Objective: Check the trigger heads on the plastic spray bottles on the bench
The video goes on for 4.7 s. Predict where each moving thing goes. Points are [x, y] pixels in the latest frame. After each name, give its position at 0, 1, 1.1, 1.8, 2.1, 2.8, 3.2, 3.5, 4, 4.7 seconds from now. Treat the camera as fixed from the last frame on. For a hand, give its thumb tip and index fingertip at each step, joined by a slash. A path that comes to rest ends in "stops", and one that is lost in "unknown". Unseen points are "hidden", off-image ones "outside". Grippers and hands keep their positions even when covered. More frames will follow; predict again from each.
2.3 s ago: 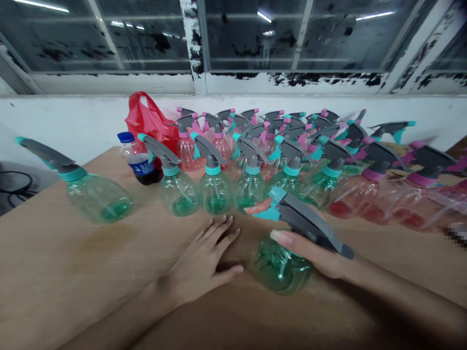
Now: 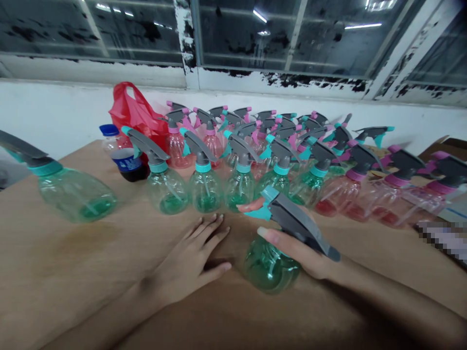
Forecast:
right hand: [261, 235]/[250, 215] [261, 234]/[250, 214] [261, 233]/[249, 213] [261, 235]/[250, 214] [260, 233]/[249, 213] [260, 228]/[254, 215] [260, 230]/[251, 212] [261, 231]/[251, 212] [259, 230]/[252, 211] [261, 229]/[259, 227]

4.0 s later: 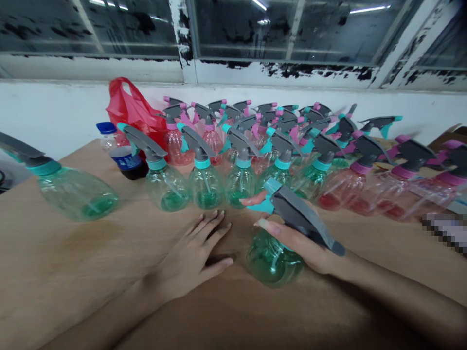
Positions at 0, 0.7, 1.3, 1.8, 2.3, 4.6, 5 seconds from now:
green spray bottle with grey and teal trigger: [281, 239] [282, 241] [283, 240] [283, 241] [283, 241] [107, 311] [86, 237]
right hand: [259, 226]/[252, 207] [262, 225]/[259, 223] [263, 230]/[254, 211] [264, 230]/[254, 212] [262, 229]/[253, 211] [36, 303]/[59, 251] [34, 241]/[74, 183]

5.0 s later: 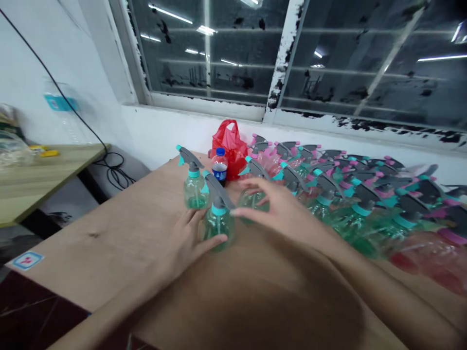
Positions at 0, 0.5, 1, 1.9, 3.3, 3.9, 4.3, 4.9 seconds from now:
green spray bottle with grey and teal trigger: [220, 218] [221, 195] [222, 192] [227, 185] stops
green spray bottle with grey and teal trigger: [253, 191] [251, 193] [251, 203] [340, 275] hidden [377, 271] stops
left hand: [221, 233]/[212, 210] [226, 209]/[213, 192] [226, 202]/[213, 184] [374, 328]/[346, 265] [337, 301]/[332, 256] [334, 298]/[326, 260] [334, 298]/[325, 260] unknown
right hand: [236, 213]/[238, 185] [247, 170]/[251, 158] [245, 177]/[250, 165] [390, 324]/[362, 232] unknown

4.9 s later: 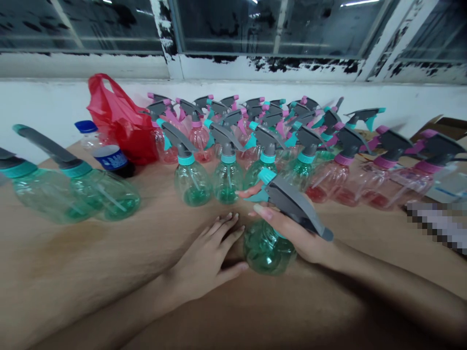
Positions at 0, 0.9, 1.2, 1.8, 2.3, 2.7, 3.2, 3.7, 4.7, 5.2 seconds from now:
right hand: [255, 212]/[247, 200] [255, 221]/[247, 202] [256, 217]/[249, 211] [255, 220]/[245, 204] [254, 219]/[244, 204] [255, 221]/[248, 205] [255, 223]/[248, 206] [259, 222]/[255, 219] [257, 219]/[248, 207] [256, 219]/[247, 206]

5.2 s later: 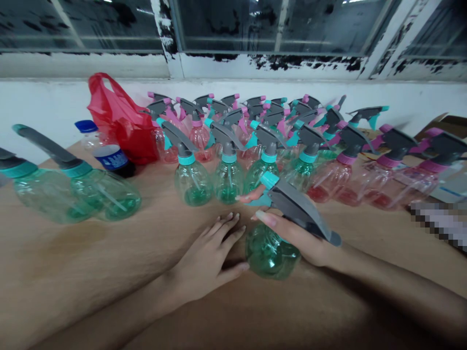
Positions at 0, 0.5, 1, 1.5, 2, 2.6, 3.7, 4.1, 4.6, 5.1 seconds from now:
green spray bottle with grey and teal trigger: [277, 232] [277, 232] [277, 232] [276, 232] [276, 232] [277, 233] [121, 261] [132, 235] [146, 197] [149, 182]
left hand: [248, 266]/[246, 227] [248, 266]/[246, 227] [248, 266]/[248, 224] [248, 266]/[248, 226] [247, 266]/[246, 228] [247, 266]/[246, 227] [135, 282]/[119, 241] [125, 260]/[121, 225] [126, 255]/[123, 231] [133, 263]/[135, 239]
right hand: [257, 219]/[248, 206] [257, 220]/[248, 206] [256, 219]/[252, 211] [257, 219]/[249, 204] [257, 219]/[249, 205] [256, 218]/[250, 209] [13, 277]/[51, 216] [92, 252]/[114, 222] [120, 204]/[143, 179] [127, 187]/[147, 164]

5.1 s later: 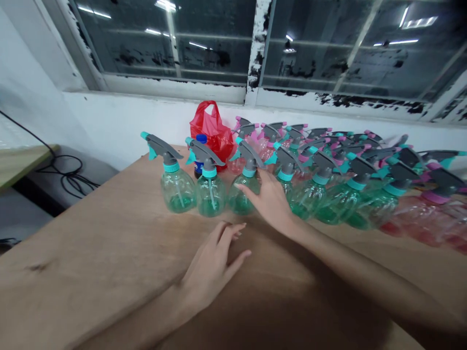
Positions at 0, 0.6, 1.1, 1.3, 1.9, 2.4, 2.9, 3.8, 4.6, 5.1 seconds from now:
green spray bottle with grey and teal trigger: [283, 183] [283, 183] [286, 198] [306, 226] [420, 276] [427, 250] [418, 243] [410, 242] [413, 243] [423, 244]
left hand: [244, 249]/[245, 229] [250, 239]/[248, 226] [277, 234]/[270, 213] [306, 255]/[291, 212] [410, 321]/[380, 251] [343, 284]/[333, 232] [339, 279]/[329, 234] [336, 273]/[328, 240] stops
right hand: [240, 184]/[249, 168] [285, 192]/[293, 174] [280, 208]/[295, 189] [307, 247]/[317, 222] [437, 270]/[391, 223] [403, 230]/[379, 213] [397, 226]/[380, 219] [390, 224]/[370, 210] [393, 226]/[373, 211] [404, 225]/[391, 228]

